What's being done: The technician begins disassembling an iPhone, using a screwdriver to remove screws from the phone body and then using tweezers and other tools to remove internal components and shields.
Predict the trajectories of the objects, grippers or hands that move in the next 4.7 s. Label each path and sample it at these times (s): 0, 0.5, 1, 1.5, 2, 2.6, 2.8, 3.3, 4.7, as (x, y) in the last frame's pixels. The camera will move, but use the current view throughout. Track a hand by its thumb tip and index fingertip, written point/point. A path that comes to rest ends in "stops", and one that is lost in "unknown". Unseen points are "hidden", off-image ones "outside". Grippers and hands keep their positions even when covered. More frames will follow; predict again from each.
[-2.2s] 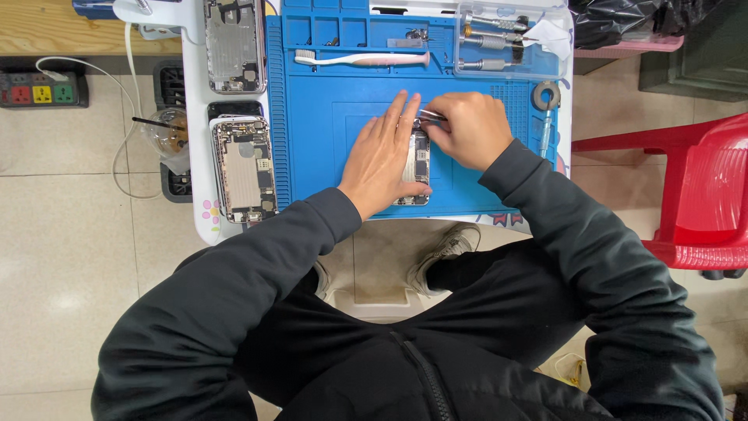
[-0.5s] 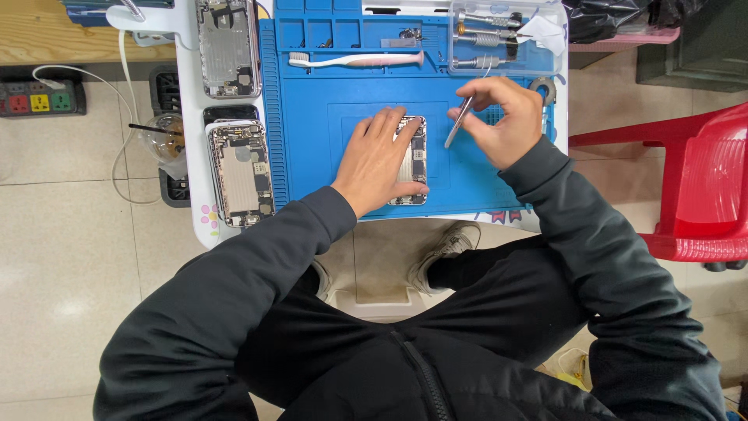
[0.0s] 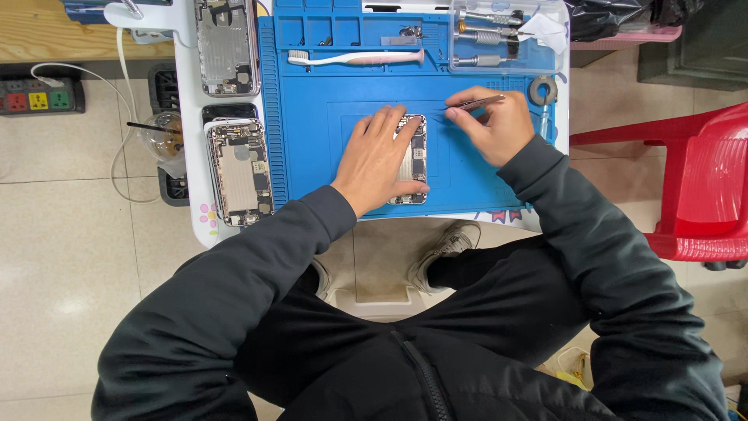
curved metal tweezers: (472, 104) (461, 111) (459, 111) (461, 109) (466, 111) (466, 107) (465, 107) (465, 107) (455, 112)
right hand: (452, 108)/(448, 105) (444, 113)/(439, 111) (442, 114)/(439, 113) stops

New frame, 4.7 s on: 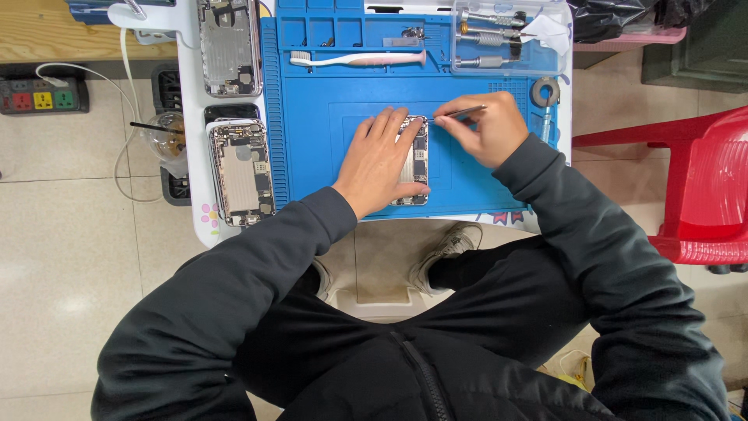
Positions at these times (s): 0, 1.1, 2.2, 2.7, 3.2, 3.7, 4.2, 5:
curved metal tweezers: (457, 113) (456, 110) (465, 110) (464, 109) (466, 108) (471, 105) (475, 108) (477, 107)
left hand: (428, 193)/(418, 124) (428, 191)/(417, 125) (428, 192)/(417, 126) (428, 192)/(417, 126) (428, 192)/(417, 126) (427, 192)/(418, 125) (414, 133)/(419, 113) (409, 124)/(417, 124)

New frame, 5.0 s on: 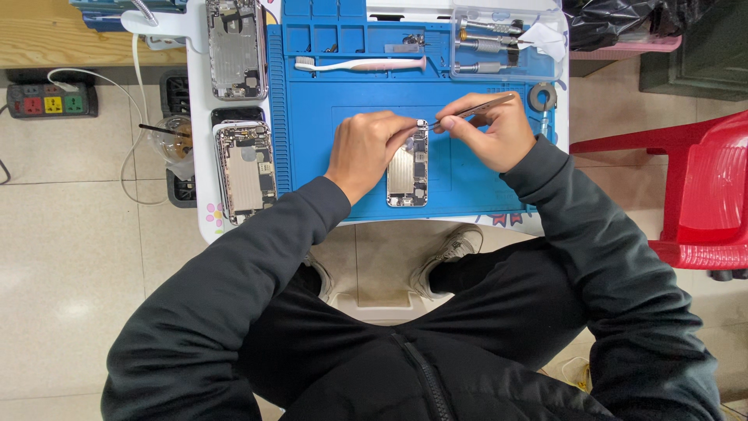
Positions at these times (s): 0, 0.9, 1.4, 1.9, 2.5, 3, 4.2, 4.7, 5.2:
curved metal tweezers: (476, 110) (471, 133) (468, 138) (467, 138) (486, 87) (479, 87) (480, 88) (479, 87) (486, 86)
left hand: (410, 126)/(417, 126) (411, 117)/(419, 117) (411, 120)/(419, 122) (412, 124)/(419, 122) (417, 165)/(413, 114) (414, 183)/(418, 114) stops
right hand: (443, 114)/(437, 118) (435, 125)/(431, 127) (434, 129)/(431, 133) (434, 127)/(430, 134) (463, 88)/(463, 82) (457, 89)/(458, 82) (458, 87)/(458, 81) (456, 87)/(459, 81) (463, 87)/(464, 81)

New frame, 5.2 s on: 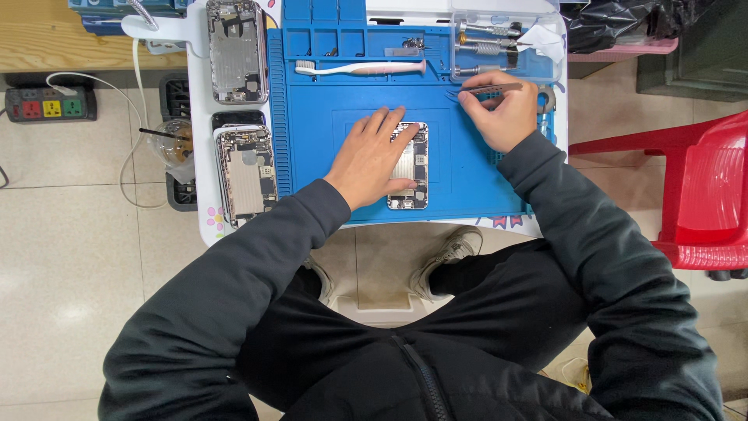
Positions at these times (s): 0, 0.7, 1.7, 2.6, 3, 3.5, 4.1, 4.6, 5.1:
curved metal tweezers: (485, 90) (479, 92) (456, 124) (474, 93) (481, 91) (469, 100) (470, 96) stops
small silver metal shield: (423, 126) (423, 126) (423, 126) (431, 99) (431, 97) (431, 96) (434, 92) stops
right hand: (462, 91)/(463, 84) (455, 95)/(456, 86) (437, 127)/(435, 123) (449, 93)/(448, 95) (454, 92)/(456, 90) (445, 100)/(447, 97) (447, 95)/(448, 93) stops

